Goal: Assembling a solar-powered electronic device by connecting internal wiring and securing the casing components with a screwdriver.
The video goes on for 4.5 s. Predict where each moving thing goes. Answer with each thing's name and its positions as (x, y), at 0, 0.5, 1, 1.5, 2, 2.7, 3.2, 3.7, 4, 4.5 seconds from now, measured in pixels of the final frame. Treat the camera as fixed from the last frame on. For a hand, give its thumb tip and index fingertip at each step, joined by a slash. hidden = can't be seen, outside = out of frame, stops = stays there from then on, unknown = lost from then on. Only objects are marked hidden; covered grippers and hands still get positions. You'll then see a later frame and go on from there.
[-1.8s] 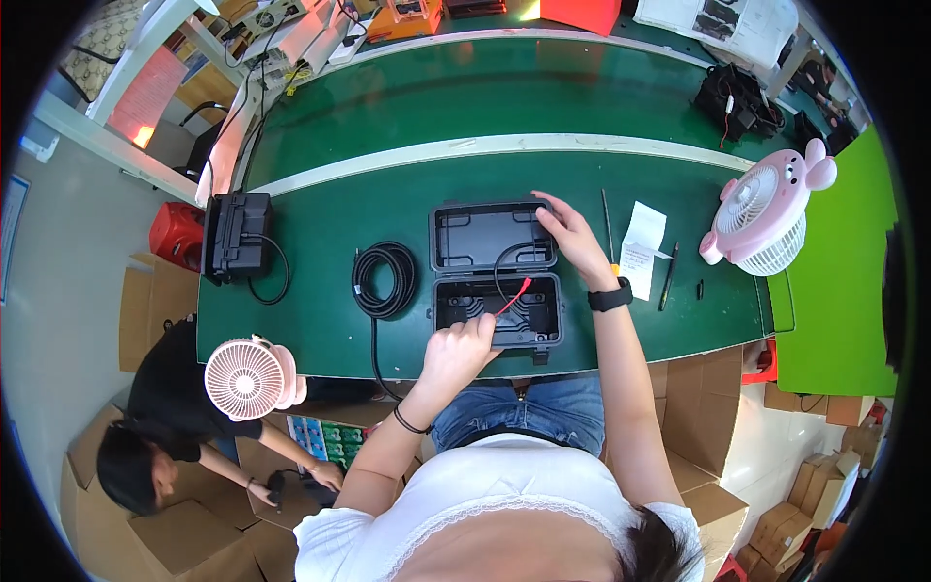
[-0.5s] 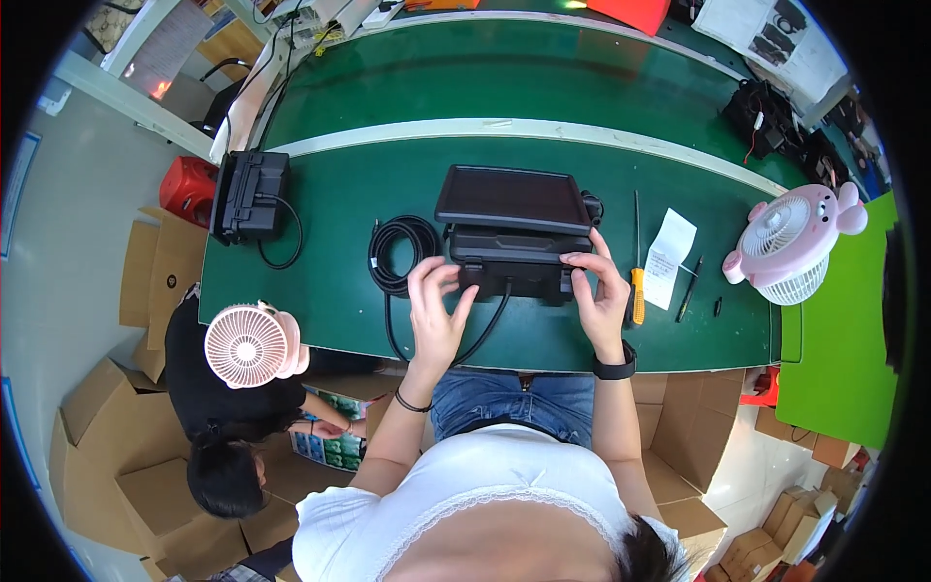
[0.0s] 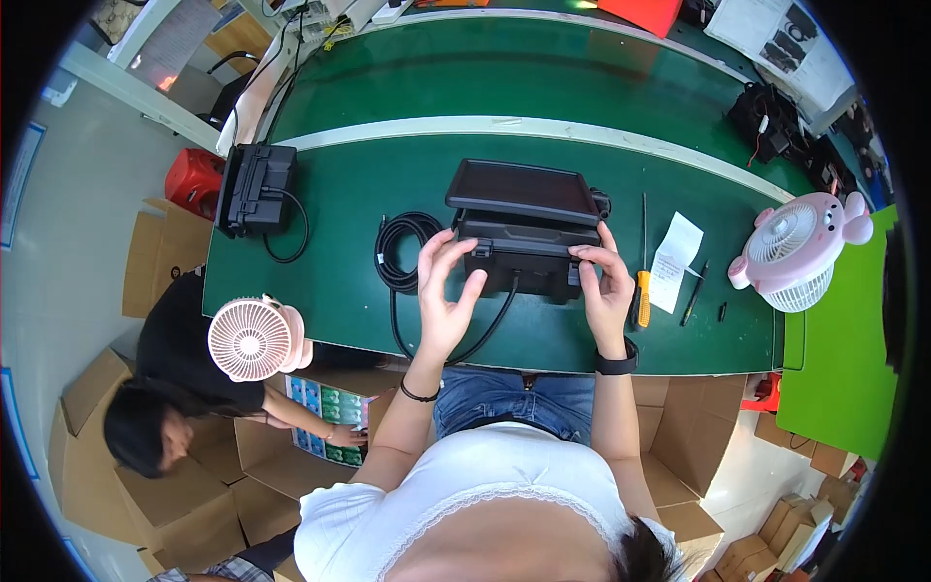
left hand: (481, 272)/(472, 250) (483, 254)/(433, 211) (483, 258)/(448, 208) (483, 250)/(453, 212) (542, 244)/(544, 192) (533, 234)/(528, 227) (529, 249)/(525, 243) stops
right hand: (582, 262)/(577, 255) (580, 278)/(577, 265) (575, 265)/(578, 251) (576, 248)/(598, 211) (577, 240)/(598, 203) (595, 271)/(592, 260) (548, 254)/(551, 239) (545, 250)/(554, 244) (546, 255)/(555, 247) (564, 273)/(573, 269)

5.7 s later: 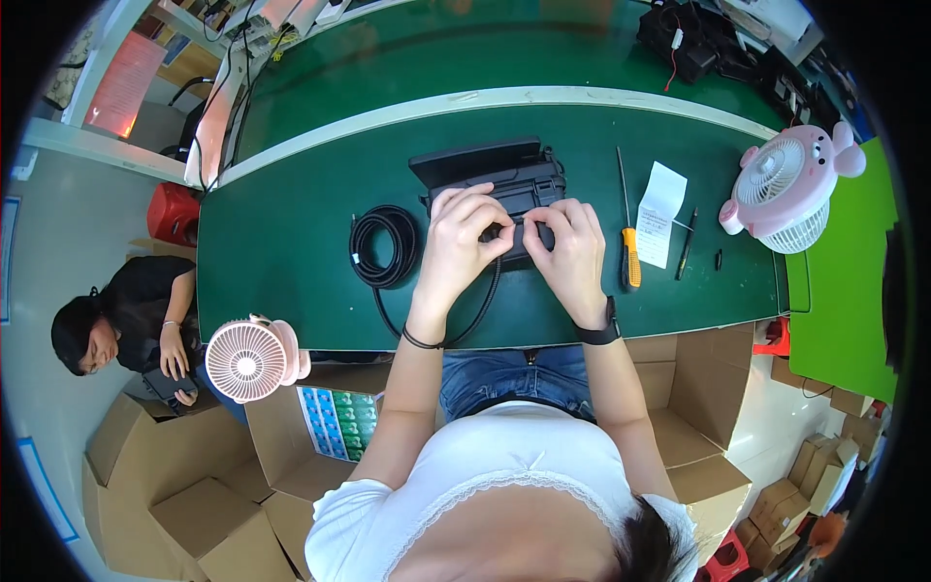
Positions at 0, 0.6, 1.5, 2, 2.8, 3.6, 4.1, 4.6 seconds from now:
left hand: (507, 228)/(500, 222) (505, 226)/(499, 219) (502, 234)/(505, 226) (483, 251)/(496, 235) (502, 244)/(506, 231) (508, 234)/(507, 223) (507, 226)/(506, 217) (503, 225)/(502, 217)
right hand: (532, 223)/(537, 218) (538, 224)/(540, 214) (521, 242)/(530, 231) (518, 251)/(527, 241) (516, 248)/(525, 237) (519, 233)/(528, 226) (522, 240)/(531, 236) (524, 228)/(530, 222)

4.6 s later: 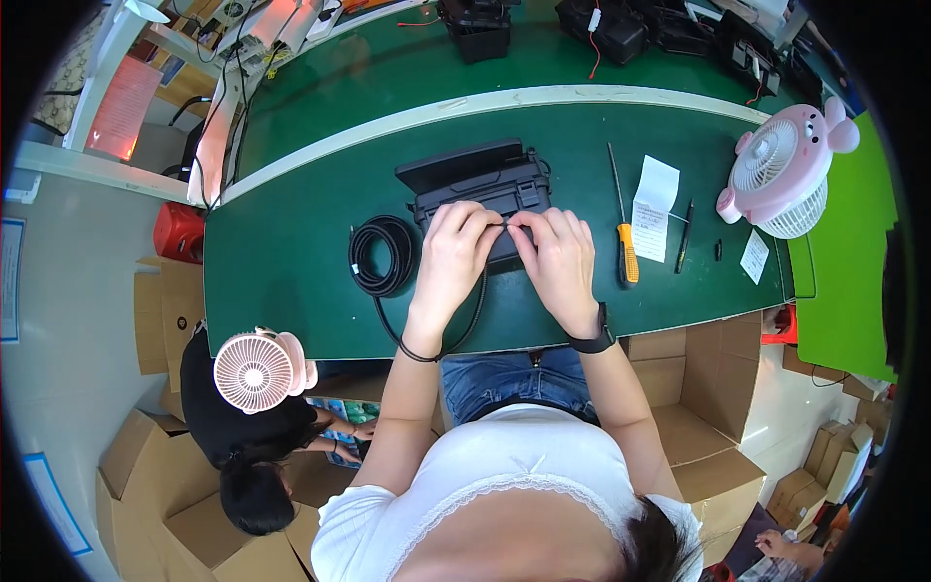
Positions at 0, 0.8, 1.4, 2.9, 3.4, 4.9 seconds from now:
black plastic case with solar panel and cable: (477, 205) (477, 205) (476, 205) (479, 203) (474, 193) (463, 186)
long screwdriver with orange handle: (621, 214) (621, 214) (621, 214) (623, 214) (628, 206) (536, 259)
left hand: (495, 229)/(493, 221) (497, 231)/(494, 222) (496, 232)/(493, 222) (497, 221)/(491, 196) (496, 195)/(484, 168) (440, 188)/(445, 169)
right hand: (515, 230)/(521, 224) (514, 228)/(521, 222) (512, 230)/(515, 225) (619, 249)/(629, 233) (635, 246)/(639, 217) (560, 293)/(559, 276)

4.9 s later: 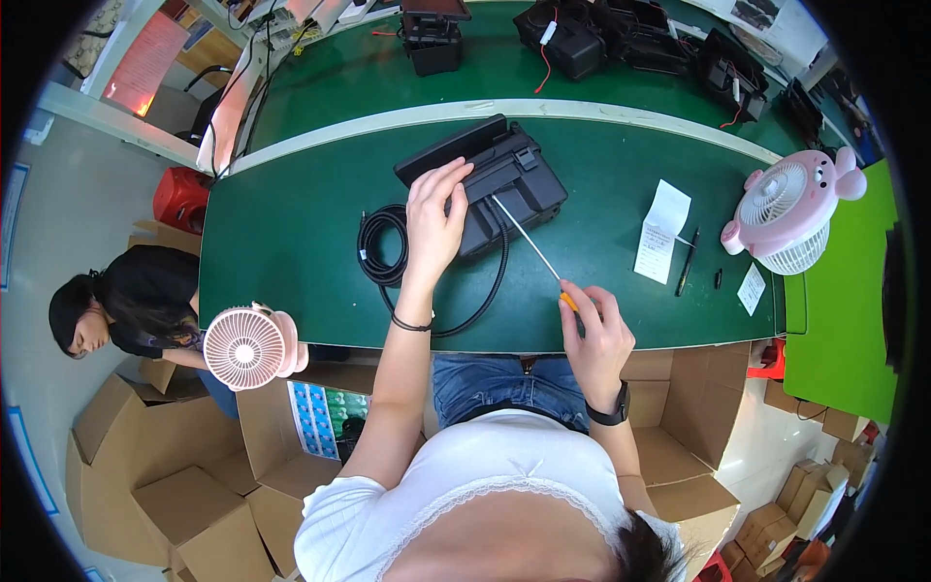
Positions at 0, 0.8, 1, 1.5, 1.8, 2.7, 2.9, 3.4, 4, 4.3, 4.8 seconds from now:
black plastic case with solar panel and cable: (484, 186) (482, 185) (482, 184) (479, 188) (480, 187) (480, 185) (479, 184) (477, 185) (480, 191) (483, 185) (536, 221)
long screwdriver with orange handle: (548, 266) (536, 274) (533, 275) (596, 255) (607, 237) (592, 240) (592, 240) (592, 240) (592, 240) (593, 240) (595, 270)
left hand: (461, 185)/(468, 167) (460, 186)/(466, 169) (458, 188)/(465, 169) (469, 196)/(476, 178) (505, 193)/(499, 182) (503, 202)/(499, 192) (502, 201)/(499, 193) (501, 201)/(497, 190) (462, 223)/(412, 198) (480, 225)/(412, 202) (532, 285)/(471, 231)
right hand: (567, 302)/(568, 285) (554, 307)/(557, 288) (552, 310)/(554, 289) (610, 297)/(610, 275) (608, 271)/(612, 247) (517, 201)/(523, 200) (519, 199)/(527, 201) (519, 200)/(525, 198) (611, 234)/(613, 228) (585, 260)/(586, 245) (607, 257)/(616, 233)

